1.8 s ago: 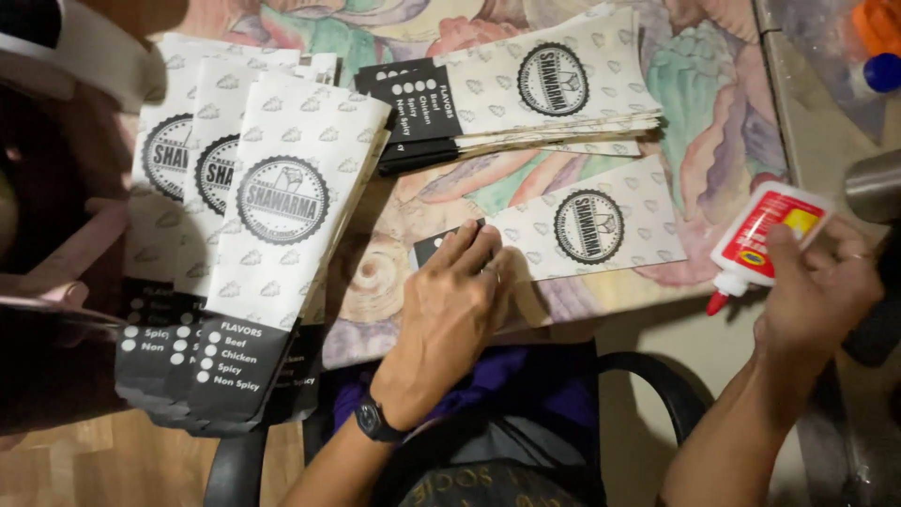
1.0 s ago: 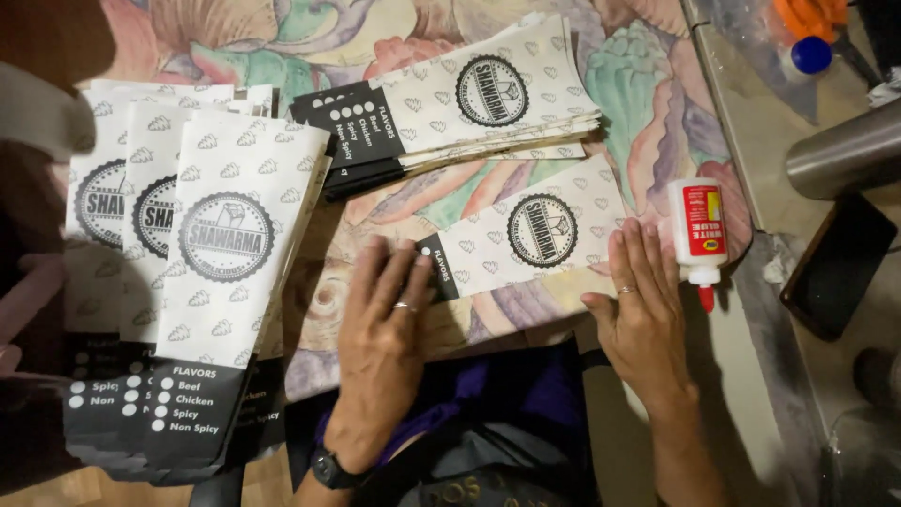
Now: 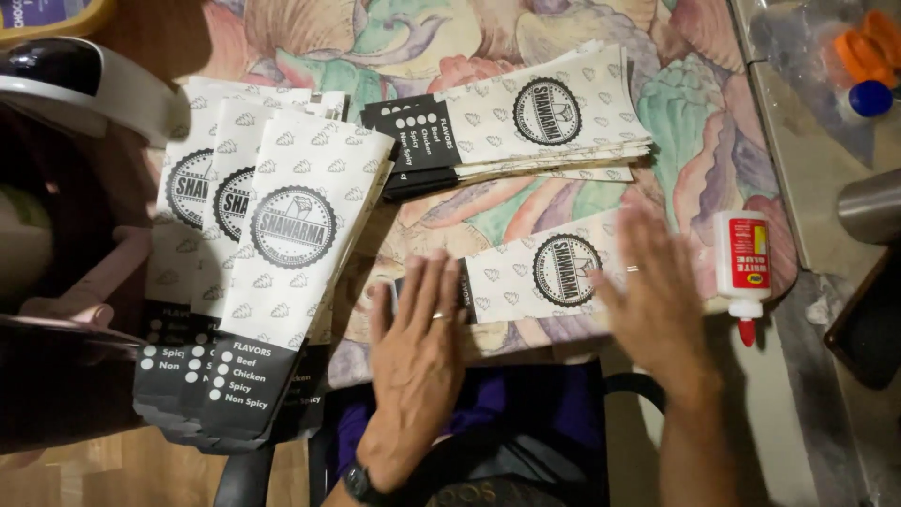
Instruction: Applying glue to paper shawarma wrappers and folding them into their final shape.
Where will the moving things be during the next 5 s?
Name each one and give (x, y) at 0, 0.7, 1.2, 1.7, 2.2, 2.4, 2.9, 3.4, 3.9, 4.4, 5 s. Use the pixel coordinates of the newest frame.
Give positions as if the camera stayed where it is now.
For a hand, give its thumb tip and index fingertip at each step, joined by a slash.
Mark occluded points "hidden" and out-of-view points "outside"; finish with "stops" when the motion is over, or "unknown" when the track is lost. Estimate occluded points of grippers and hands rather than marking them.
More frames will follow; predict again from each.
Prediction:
white glue bottle with red label: (743, 263) (743, 263) (743, 263) (774, 270) (689, 285) (697, 283) (761, 272) (604, 288) (573, 280) (740, 265) (743, 268)
printed paper shawarma wrapper: (528, 276) (504, 330) (255, 253) stops
printed paper shawarma wrapper: (511, 118) (508, 116) (530, 254) (531, 250) (530, 256) (531, 256) (539, 253) (537, 247) (531, 253) (534, 250) (538, 248)
left hand: (461, 313)/(452, 262) (443, 367)/(461, 355) (263, 283)/(242, 275) (462, 309)/(480, 275) (465, 260)/(455, 268) (466, 262)/(458, 263) (463, 261)/(453, 271) (456, 260)/(451, 264) (466, 265)/(457, 266) (504, 285)/(488, 263) (426, 302)/(455, 260)
right hand: (591, 270)/(624, 207) (558, 169)/(544, 127) (584, 288)/(576, 286) (760, 256)/(792, 243) (697, 290)/(738, 267) (705, 285)/(743, 268) (764, 270)/(809, 259) (608, 293)/(635, 273) (586, 287)/(618, 248) (763, 238)/(773, 199) (605, 305)/(661, 240)

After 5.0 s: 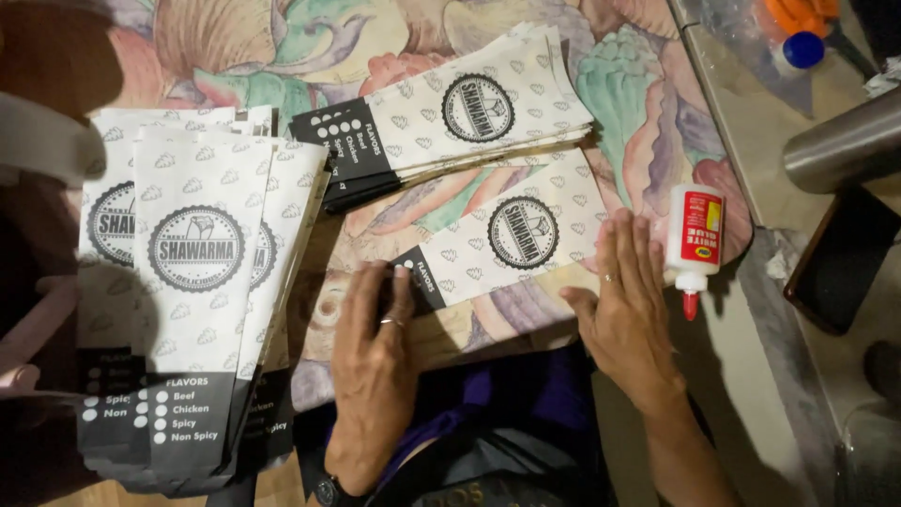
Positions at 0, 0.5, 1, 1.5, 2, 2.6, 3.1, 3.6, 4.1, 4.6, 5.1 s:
white glue bottle with red label: (694, 239) (694, 239) (694, 239) (694, 239) (694, 239) (694, 239) (689, 239) (774, 267) (674, 274) (712, 264) (513, 304)
printed paper shawarma wrapper: (489, 246) (478, 294) (475, 290) (473, 288) (473, 308) (170, 298) (175, 285) stops
printed paper shawarma wrapper: (442, 118) (442, 118) (442, 118) (442, 118) (442, 118) (473, 176) (483, 252) (486, 256) (482, 260) (487, 256) (490, 244)
left hand: (384, 314)/(403, 269) (462, 324)/(450, 286) (456, 304)/(439, 312) (462, 330)/(415, 267) (462, 351)/(452, 313) (143, 355)/(116, 337) (342, 320)/(357, 276) (440, 296)/(440, 276) (427, 269)/(422, 277) (427, 264)/(413, 270) (417, 267)/(421, 256)
right hand: (562, 295)/(610, 223) (584, 271)/(588, 253) (467, 310)/(464, 247) (606, 257)/(600, 210) (592, 187)/(598, 152) (531, 189)/(502, 180) (680, 256)/(740, 217) (792, 288)/(849, 263) (659, 278)/(710, 256) (701, 268)/(752, 255) (501, 324)/(537, 293)

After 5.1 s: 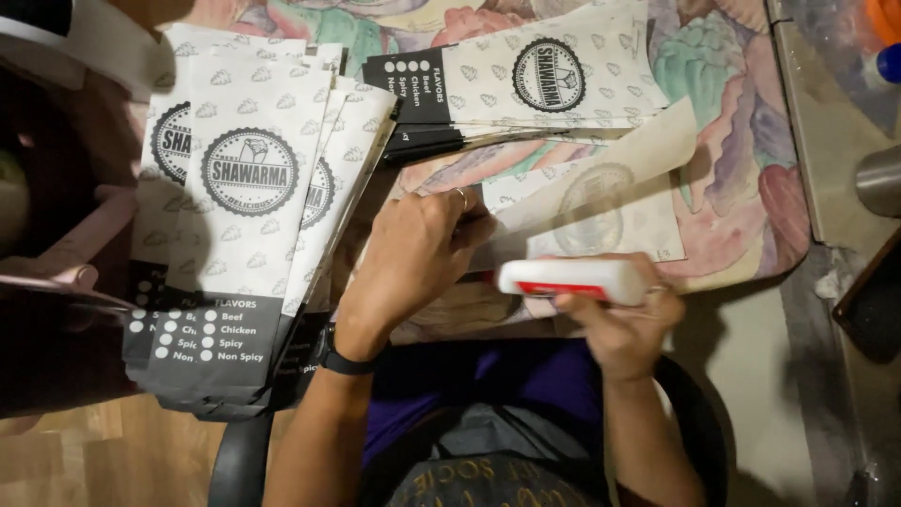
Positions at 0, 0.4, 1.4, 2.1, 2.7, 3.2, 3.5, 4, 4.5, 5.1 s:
white glue bottle with red label: (566, 280) (597, 304) (758, 250) (764, 232) (827, 248) (702, 256) (783, 252) (682, 254) (510, 260) (610, 306)
printed paper shawarma wrapper: (556, 215) (550, 227) (552, 249) (282, 214) stops
printed paper shawarma wrapper: (532, 176) (532, 176) (532, 176) (532, 176) (556, 218) (557, 225) (556, 224) (558, 217) (556, 202) (553, 219)
left hand: (475, 229)/(479, 219) (503, 253)/(491, 242) (511, 319)/(537, 280) (238, 261)/(212, 239) (479, 265)/(498, 246) (488, 222)/(478, 226) (488, 218)/(475, 224) (490, 214)/(475, 217) (466, 217)/(473, 203) (495, 286)/(513, 263)
right hand: (549, 299)/(590, 273) (598, 328)/(608, 265) (757, 229)/(763, 238) (640, 255)/(636, 247) (827, 255)/(860, 232) (690, 263)/(735, 253) (770, 254)/(834, 256) (677, 259)/(724, 245) (505, 278)/(537, 250) (633, 301)/(623, 249)

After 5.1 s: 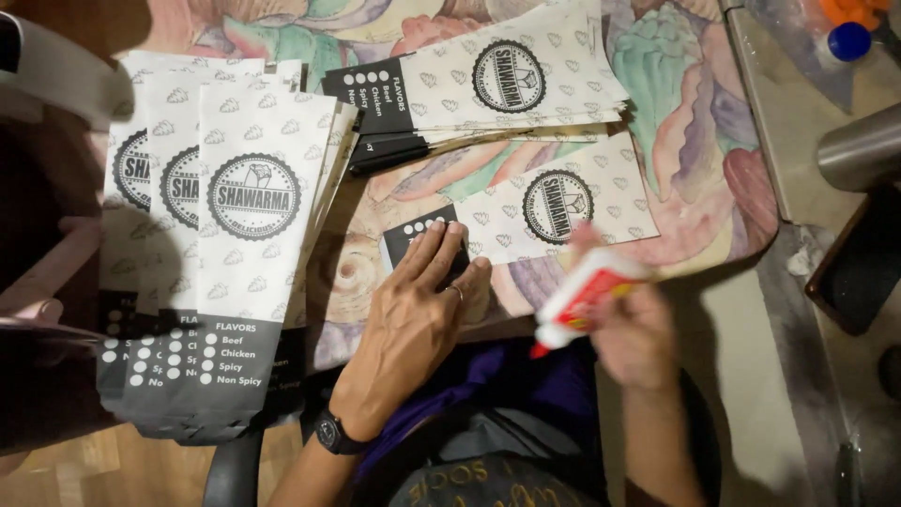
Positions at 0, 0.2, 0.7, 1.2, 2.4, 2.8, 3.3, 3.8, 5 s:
white glue bottle with red label: (586, 299) (691, 266) (737, 176) (738, 200) (686, 240) (767, 229) (624, 246) (509, 259) (745, 205)
printed paper shawarma wrapper: (522, 217) (521, 216) (515, 298) (240, 235) (236, 226) stops
printed paper shawarma wrapper: (472, 85) (472, 85) (472, 85) (506, 119) (526, 219) (528, 219) (532, 214) (534, 205) (528, 308)
left hand: (470, 287)/(487, 263) (469, 285)/(481, 255) (448, 359)/(463, 330) (176, 323)/(148, 307) (470, 226)/(460, 237) (471, 221)/(454, 236) (457, 212)/(439, 234) (456, 221)/(457, 210) (439, 354)/(453, 333)
right hand: (608, 291)/(596, 241) (712, 265)/(713, 239) (697, 159)/(732, 117) (583, 164)/(562, 140) (670, 245)/(709, 229) (753, 224)/(796, 211) (620, 250)/(650, 256) (506, 283)/(529, 246) (638, 144)/(654, 115)

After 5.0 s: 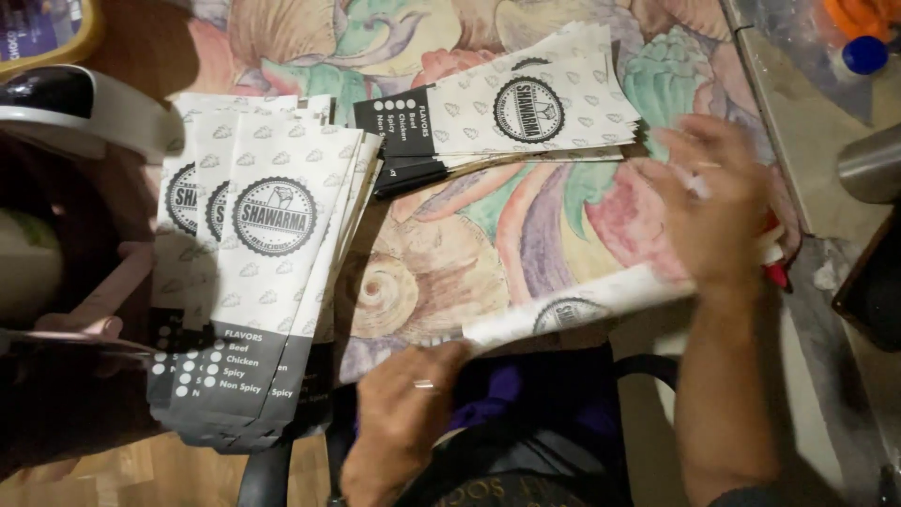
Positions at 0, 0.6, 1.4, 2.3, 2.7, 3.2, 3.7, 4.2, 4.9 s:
white glue bottle with red label: (753, 232) (753, 232) (731, 262) (747, 246) (557, 271) (518, 312) (721, 282) (737, 188) (748, 204)
printed paper shawarma wrapper: (535, 324) (254, 232) stops
printed paper shawarma wrapper: (494, 115) (532, 228) (529, 236) (530, 233) (531, 221) (529, 233) (528, 234) (526, 238) (531, 231)
left hand: (450, 369)/(463, 348) (256, 294)/(246, 288) (466, 246)/(458, 256) (464, 229)/(451, 235) (455, 229)/(455, 223) (463, 289)/(490, 266) (480, 299)/(485, 268) (476, 295)/(475, 287) (482, 293)/(490, 290)
right hand: (641, 164)/(655, 136) (597, 266)/(586, 252) (717, 271)/(790, 248) (728, 248)/(778, 242) (551, 292)/(592, 264) (514, 331)/(522, 250) (735, 276)/(732, 234) (706, 199)/(728, 197) (597, 247)/(599, 255)

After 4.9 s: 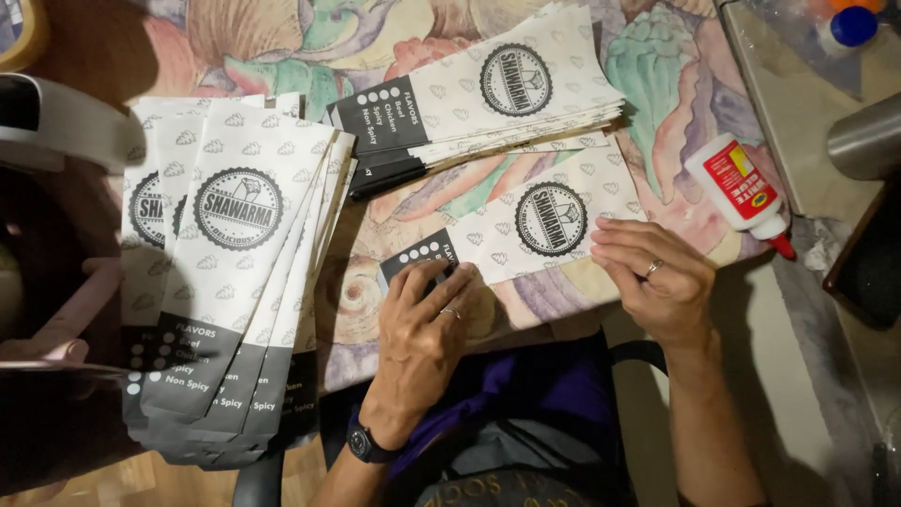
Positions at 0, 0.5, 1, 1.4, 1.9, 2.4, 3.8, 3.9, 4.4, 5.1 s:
white glue bottle with red label: (739, 190) (739, 190) (739, 190) (739, 190) (739, 190) (739, 190) (753, 205) (795, 214) (687, 245) (696, 247)
printed paper shawarma wrapper: (517, 231) (516, 232) (515, 234) (503, 261) (504, 260) (496, 338) (237, 275) stops
printed paper shawarma wrapper: (479, 90) (479, 90) (479, 90) (479, 90) (479, 90) (474, 92) (520, 233) stops
left hand: (468, 297)/(477, 293) (490, 306)/(502, 280) (418, 329)/(416, 306) (478, 284)/(465, 232) (436, 312)/(387, 259) (473, 365)/(486, 332) (457, 269)/(466, 256) (459, 250)/(460, 252) (456, 241)/(442, 247) (451, 236)/(440, 238)
right hand: (586, 243)/(589, 251) (549, 280)/(540, 250) (620, 257)/(624, 233) (598, 247)/(605, 249) (597, 232)/(611, 172) (530, 138)/(514, 99) (726, 223)/(763, 205) (753, 232)/(796, 214) (668, 250)/(712, 244) (676, 245)/(743, 193)

